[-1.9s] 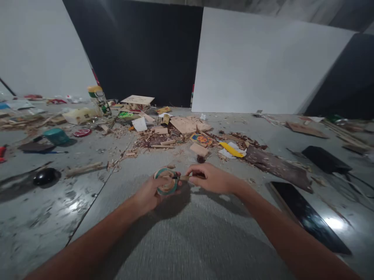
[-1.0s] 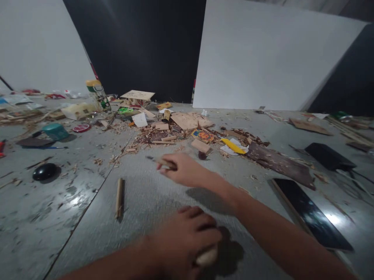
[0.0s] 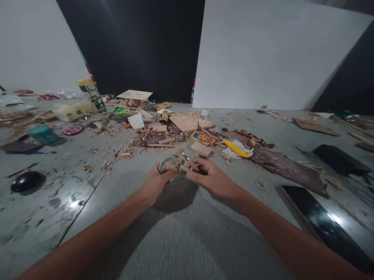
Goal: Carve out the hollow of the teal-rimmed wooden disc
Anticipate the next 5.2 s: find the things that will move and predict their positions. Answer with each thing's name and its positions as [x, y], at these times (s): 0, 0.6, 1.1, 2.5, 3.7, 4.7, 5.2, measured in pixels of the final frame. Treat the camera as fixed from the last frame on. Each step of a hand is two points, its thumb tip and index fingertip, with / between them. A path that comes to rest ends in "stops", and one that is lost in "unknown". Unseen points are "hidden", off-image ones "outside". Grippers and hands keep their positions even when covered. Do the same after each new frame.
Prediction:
teal-rimmed wooden disc: [170, 167] [172, 167] [171, 166] [167, 176] [167, 175] [172, 172] [169, 171]
wooden-handled carving chisel: [193, 164] [192, 169] [191, 170] [193, 167] [203, 161] [193, 171] [189, 171]
wooden-handled carving chisel: [188, 170] [185, 170] [185, 170] [188, 174] [199, 167] [60, 168] [60, 168]
left hand: [181, 168]/[178, 164] [182, 172]/[181, 161] [181, 170]/[181, 160] [180, 174]/[179, 164] [173, 173]/[174, 157] [169, 159]/[181, 162] [167, 161]/[176, 161]
right hand: [185, 175]/[187, 172] [184, 174]/[189, 177] [184, 173]/[187, 177] [188, 169]/[184, 169] [196, 159]/[196, 157] [192, 173]/[183, 171] [188, 173]/[180, 173]

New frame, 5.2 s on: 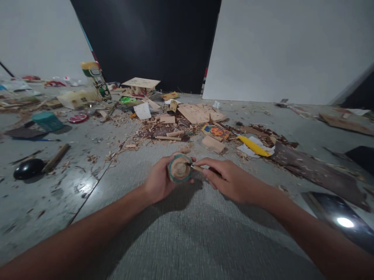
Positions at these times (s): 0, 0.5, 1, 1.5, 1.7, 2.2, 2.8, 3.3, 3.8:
wooden-handled carving chisel: [202, 170] [200, 176] [199, 178] [198, 178] [197, 178] [194, 179] [195, 179] [195, 181] [195, 184]
left hand: [178, 156]/[188, 157] [180, 156]/[192, 157] [179, 161]/[187, 158] [179, 163]/[187, 159] [180, 165]/[189, 159] [183, 163]/[191, 161] [174, 155]/[188, 159] [179, 159]/[188, 162] [181, 160]/[190, 165]
right hand: [202, 172]/[192, 171] [201, 178]/[197, 183] [199, 177]/[196, 185] [199, 176]/[194, 180] [198, 176]/[193, 181] [195, 180]/[192, 182] [196, 180]/[184, 173] [195, 185]/[181, 175] [198, 190]/[178, 180]

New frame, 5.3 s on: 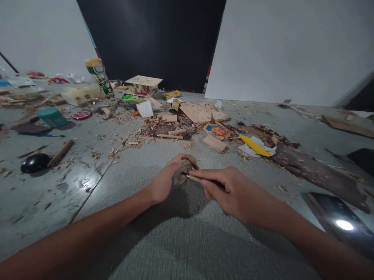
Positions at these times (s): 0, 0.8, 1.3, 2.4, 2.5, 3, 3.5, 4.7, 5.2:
wooden-handled carving chisel: [200, 180] [198, 182] [198, 178] [198, 185] [197, 185] [195, 185] [194, 181] [195, 187] [193, 188]
left hand: [184, 158]/[194, 164] [183, 161]/[191, 167] [181, 158]/[191, 165] [185, 161]/[195, 168] [185, 161]/[194, 169] [179, 156]/[189, 163] [178, 154]/[188, 160] [185, 161]/[191, 167] [179, 159]/[187, 164]
right hand: [202, 182]/[185, 175] [200, 185]/[179, 178] [200, 182]/[183, 173] [203, 190]/[179, 182] [202, 191]/[179, 183] [197, 188]/[180, 175] [196, 185]/[179, 172] [203, 193]/[182, 177] [195, 189]/[178, 177]

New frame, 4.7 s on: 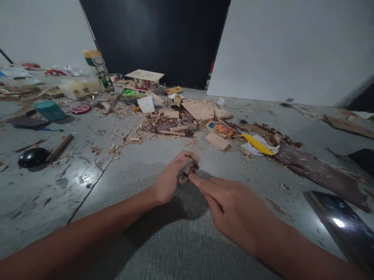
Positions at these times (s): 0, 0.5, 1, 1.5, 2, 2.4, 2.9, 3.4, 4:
left hand: [190, 158]/[195, 164] [183, 155]/[191, 161] [180, 151]/[192, 157] [187, 155]/[193, 161] [184, 157]/[193, 162] [182, 152]/[191, 159] [181, 152]/[191, 156] [192, 159]/[196, 165] [186, 158]/[191, 163]
right hand: [207, 191]/[185, 174] [199, 187]/[181, 174] [198, 182]/[181, 170] [202, 186]/[181, 175] [200, 186]/[181, 174] [194, 185]/[178, 171] [202, 181]/[184, 169] [206, 188]/[185, 179] [203, 191]/[183, 175]

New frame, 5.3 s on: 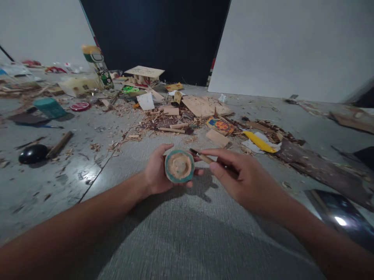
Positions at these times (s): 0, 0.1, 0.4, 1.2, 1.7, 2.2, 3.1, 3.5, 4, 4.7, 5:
teal-rimmed wooden disc: [179, 166] [179, 167] [184, 166] [209, 149] [194, 170] [187, 164] [181, 162] [182, 164] stops
wooden-handled carving chisel: [210, 162] [215, 157] [211, 162] [224, 154] [202, 171] [214, 164] [205, 168] [206, 170] [204, 167] [205, 176] [201, 181]
left hand: [177, 145]/[194, 155] [179, 149]/[196, 153] [182, 146]/[199, 162] [169, 141]/[183, 143] [168, 141]/[175, 146] [193, 160]/[194, 150] [176, 144]/[193, 151] [177, 146]/[194, 151] [176, 147]/[196, 153] [179, 151]/[194, 154] [181, 153]/[197, 154]
right hand: [208, 164]/[195, 155] [211, 161]/[200, 154] [202, 169]/[196, 161] [214, 163]/[221, 163] [196, 179]/[194, 163] [202, 157]/[202, 161] [207, 171]/[192, 161] [205, 175]/[190, 164] [207, 169]/[189, 159] [205, 179]/[187, 168] [204, 186]/[185, 168]

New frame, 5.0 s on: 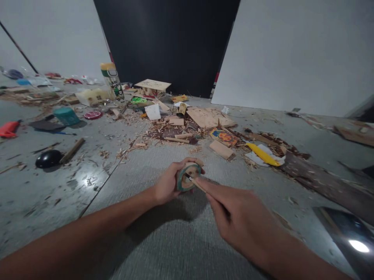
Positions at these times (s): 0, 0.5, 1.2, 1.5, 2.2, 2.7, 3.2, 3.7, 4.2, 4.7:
teal-rimmed wooden disc: [189, 177] [187, 175] [188, 174] [191, 178] [191, 182] [190, 184] [191, 187] [191, 185] [189, 181] [189, 185]
wooden-handled carving chisel: [206, 192] [197, 186] [234, 166] [259, 142] [216, 147] [212, 150] [212, 151] [215, 150] [214, 156] [216, 155]
left hand: [187, 163]/[202, 165] [185, 161]/[203, 160] [180, 160]/[202, 163] [183, 163]/[205, 168] [188, 163]/[206, 181] [188, 166]/[204, 182] [191, 169]/[210, 188] [189, 166]/[207, 186] [186, 164]/[202, 176] [188, 168]/[203, 175]
right hand: [209, 198]/[190, 178] [202, 194]/[187, 179] [230, 163]/[227, 164] [260, 118]/[240, 153] [229, 111]/[228, 148] [228, 114]/[222, 154] [223, 119]/[221, 151] [230, 115]/[226, 153] [248, 117]/[226, 160] [232, 125]/[228, 154]

